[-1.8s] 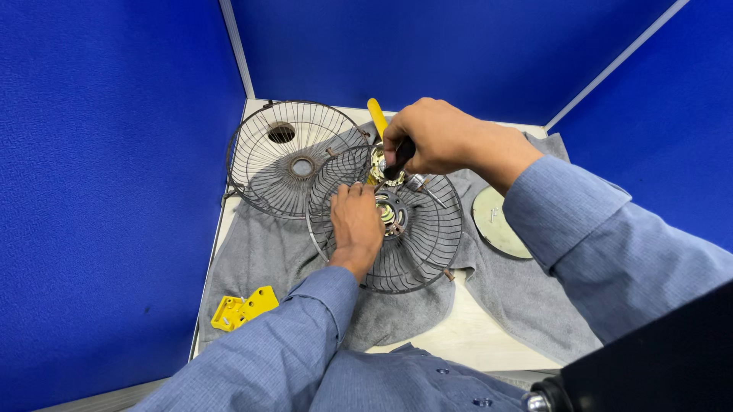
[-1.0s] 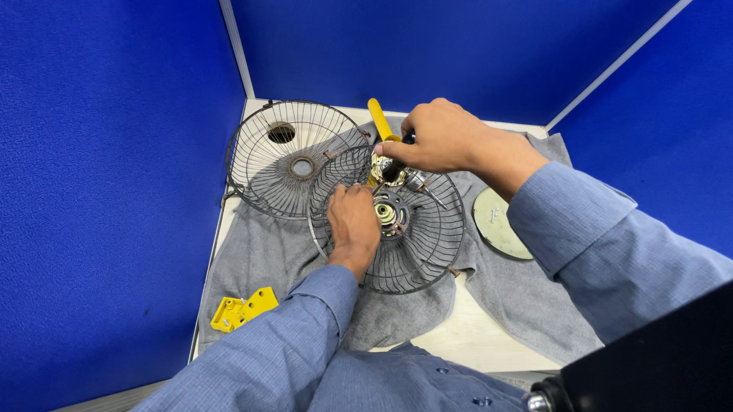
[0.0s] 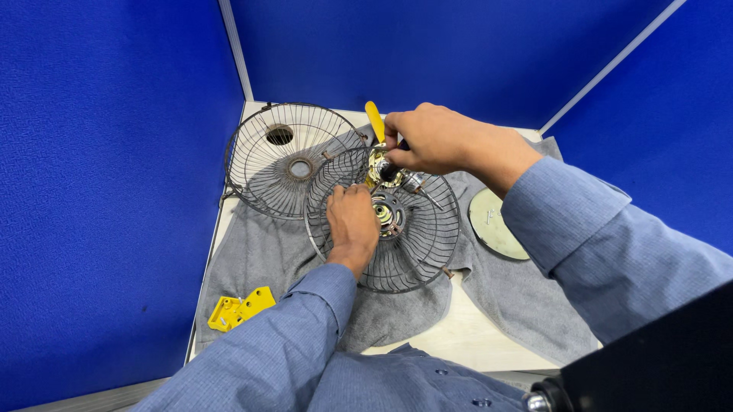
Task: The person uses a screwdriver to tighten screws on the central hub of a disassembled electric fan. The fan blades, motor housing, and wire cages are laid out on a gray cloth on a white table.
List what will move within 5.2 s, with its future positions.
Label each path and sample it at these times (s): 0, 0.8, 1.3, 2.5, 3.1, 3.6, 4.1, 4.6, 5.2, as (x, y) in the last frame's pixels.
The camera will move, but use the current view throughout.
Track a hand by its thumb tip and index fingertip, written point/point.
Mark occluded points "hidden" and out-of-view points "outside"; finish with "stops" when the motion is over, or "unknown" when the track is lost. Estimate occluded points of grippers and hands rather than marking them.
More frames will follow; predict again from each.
left hand: (367, 207)/(365, 192) (376, 210)/(367, 198) (403, 230)/(365, 197) (401, 235)/(365, 191) (403, 235)/(362, 189) (390, 225)/(364, 189) stops
right hand: (392, 157)/(395, 144) (388, 161)/(390, 144) (403, 176)/(378, 149) (381, 160)/(393, 118) (391, 169)/(379, 132) (394, 159)/(404, 136) (404, 171)/(392, 134) (391, 156)/(403, 139) (411, 170)/(389, 140)

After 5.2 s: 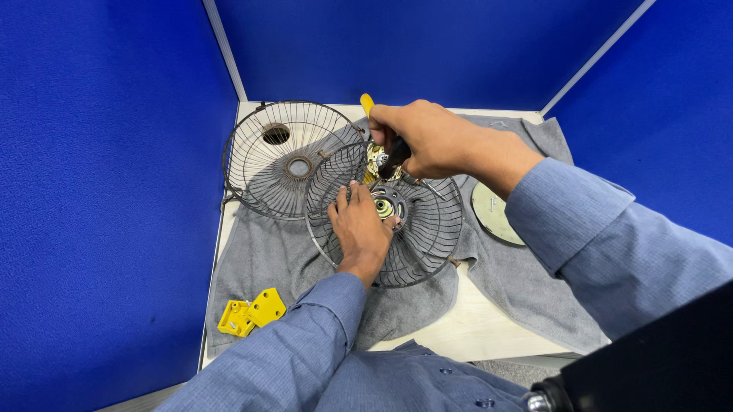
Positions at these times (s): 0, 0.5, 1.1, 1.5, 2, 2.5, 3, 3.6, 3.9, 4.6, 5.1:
left hand: (395, 220)/(362, 187) (395, 218)/(363, 186) (394, 221)/(360, 184) (392, 221)/(359, 187) (395, 221)/(354, 186) (393, 220)/(356, 189) (379, 206)/(354, 186) (408, 224)/(359, 189) (408, 222)/(359, 186) (407, 224)/(358, 189) (407, 218)/(349, 186)
right hand: (408, 165)/(383, 136) (389, 146)/(394, 132) (374, 168)/(372, 129) (386, 165)/(380, 141) (369, 161)/(371, 133) (396, 158)/(385, 128) (384, 151)/(393, 135) (396, 162)/(375, 131) (378, 145)/(386, 118) (385, 165)/(363, 131) (394, 160)/(380, 128)

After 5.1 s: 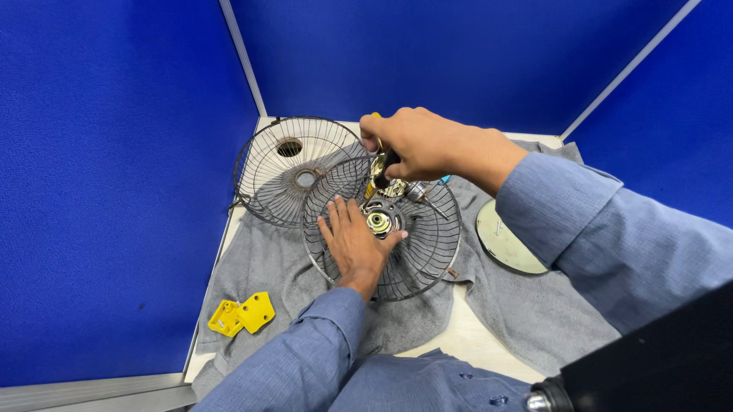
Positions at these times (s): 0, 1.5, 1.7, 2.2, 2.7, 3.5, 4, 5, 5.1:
right hand: (387, 177)/(375, 146) (372, 166)/(387, 160) (377, 177)/(371, 161) (396, 184)/(375, 166) (372, 184)/(361, 149) (387, 188)/(379, 179) (370, 189)/(377, 159) (395, 187)/(383, 192) (394, 193)/(380, 190)

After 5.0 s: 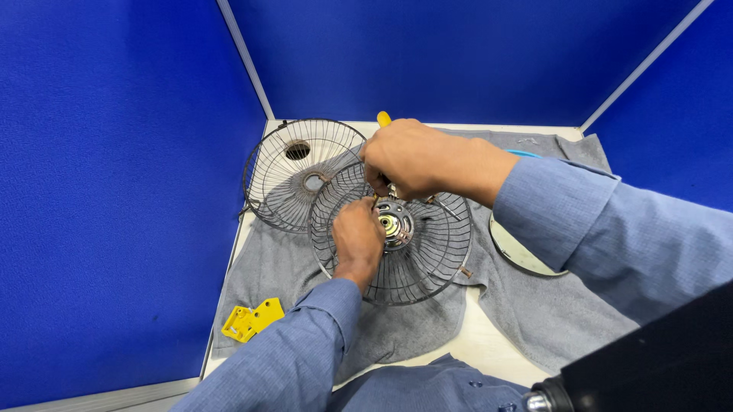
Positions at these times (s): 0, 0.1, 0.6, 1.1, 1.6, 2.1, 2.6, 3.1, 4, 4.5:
right hand: (399, 186)/(387, 191) (398, 192)/(384, 190) (371, 170)/(398, 172) (398, 186)/(387, 185) (363, 179)/(385, 161) (388, 183)/(388, 170) (376, 193)/(375, 155) (387, 181)/(385, 171) (374, 170)/(377, 164) (392, 183)/(366, 154)

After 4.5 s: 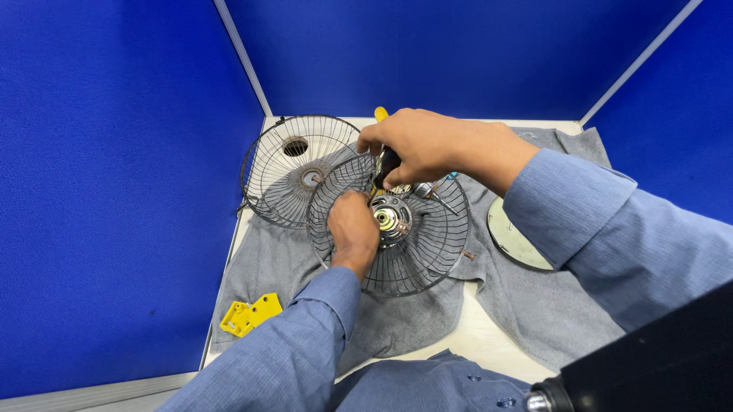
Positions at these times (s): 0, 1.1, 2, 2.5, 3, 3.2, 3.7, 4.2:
black-handled screwdriver: (383, 176) (369, 182) (372, 181) (376, 175) (372, 174) (369, 173) (361, 188) (367, 186)
left hand: (370, 209)/(368, 198) (371, 204)/(363, 198) (371, 209)/(366, 200) (370, 210)/(365, 199) (369, 210)/(364, 201) (369, 208)/(362, 200) (367, 208)/(362, 203) (395, 221)/(366, 206)
right hand: (390, 178)/(363, 150) (376, 194)/(361, 174) (384, 188)/(361, 168) (385, 176)/(370, 156) (372, 189)/(354, 156) (357, 179)/(367, 151) (354, 180)/(359, 170) (374, 190)/(361, 180)

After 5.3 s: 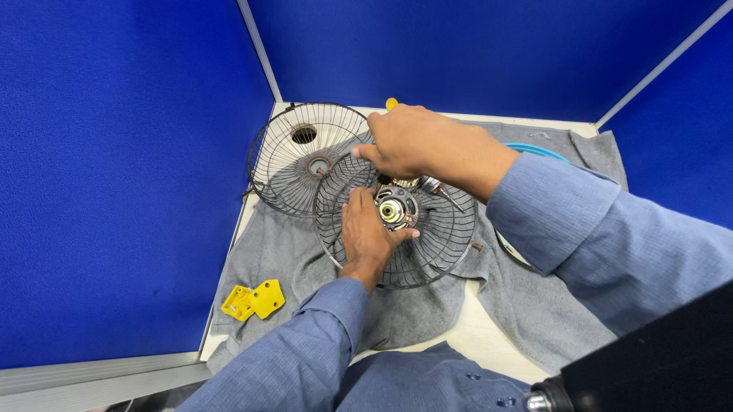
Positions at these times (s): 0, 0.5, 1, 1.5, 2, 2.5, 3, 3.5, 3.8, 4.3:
right hand: (364, 161)/(392, 147) (386, 169)/(368, 149) (378, 160)/(390, 142) (387, 172)/(373, 155) (387, 163)/(382, 146) (375, 174)/(356, 136) (378, 168)/(365, 142) (366, 167)/(386, 138) (383, 166)/(370, 141) (368, 173)/(369, 129)

